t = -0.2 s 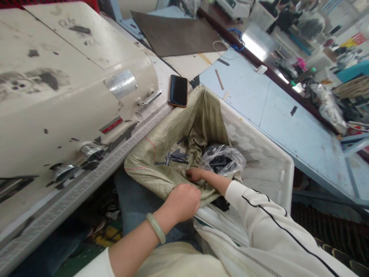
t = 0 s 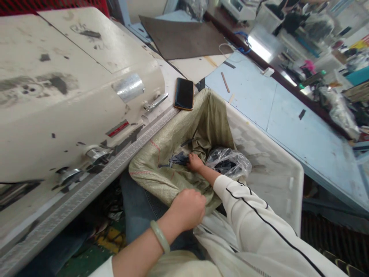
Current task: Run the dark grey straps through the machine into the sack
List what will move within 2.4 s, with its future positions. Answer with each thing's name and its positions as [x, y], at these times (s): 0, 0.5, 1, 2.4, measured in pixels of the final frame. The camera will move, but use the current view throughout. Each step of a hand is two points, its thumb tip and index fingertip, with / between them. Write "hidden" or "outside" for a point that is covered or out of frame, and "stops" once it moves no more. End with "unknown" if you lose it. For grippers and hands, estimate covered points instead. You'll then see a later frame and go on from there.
small bundle of dark grey straps: [180, 159] [173, 163] [178, 155] [165, 165]
right hand: [187, 165]/[186, 157] [180, 161]/[180, 161] [187, 153]/[186, 152] [168, 166]/[167, 164]

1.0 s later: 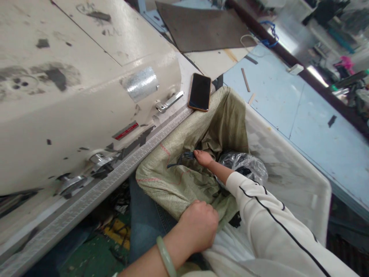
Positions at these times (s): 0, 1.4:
small bundle of dark grey straps: [187, 157] [172, 166]
right hand: [197, 155]/[195, 154] [176, 167]/[175, 165]

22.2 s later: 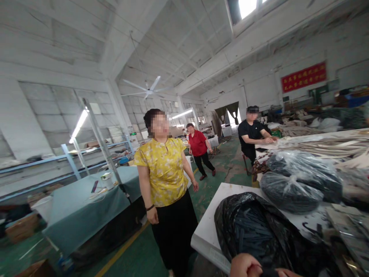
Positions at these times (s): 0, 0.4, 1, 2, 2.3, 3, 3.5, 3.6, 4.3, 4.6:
single dark grey strap: hidden outside outside outside outside outside outside outside [279, 238] [286, 241]
handful of dark grey straps: hidden hidden hidden hidden hidden hidden [250, 210] [251, 211] [246, 218] [249, 220]
left hand: [257, 269]/[263, 271] [246, 275]/outside outside [257, 257]/[250, 240] [259, 250]/[255, 226] [251, 212]/[250, 210] [257, 212]/[255, 215] [258, 214]/[255, 216] [251, 211]/[252, 213] [248, 208]/[251, 211]

